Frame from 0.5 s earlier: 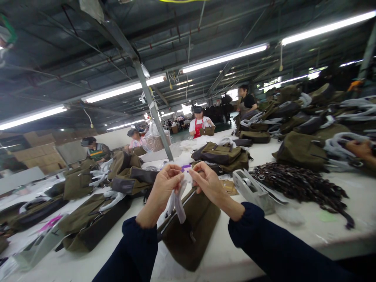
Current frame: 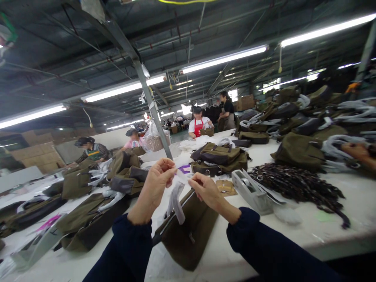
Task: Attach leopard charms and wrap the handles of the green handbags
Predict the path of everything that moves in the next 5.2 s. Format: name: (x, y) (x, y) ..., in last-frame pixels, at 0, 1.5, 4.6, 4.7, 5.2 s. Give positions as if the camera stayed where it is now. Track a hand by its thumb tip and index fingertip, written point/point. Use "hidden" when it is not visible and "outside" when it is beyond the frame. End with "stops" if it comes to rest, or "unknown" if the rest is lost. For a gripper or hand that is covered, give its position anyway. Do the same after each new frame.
olive green handbag with white-wrapped handles: (188, 229) (201, 230) hidden hidden hidden
translucent white wrapping strip: (183, 177) (200, 182) hidden hidden hidden
left hand: (181, 170)/(175, 167) (202, 187)/(198, 174) unknown

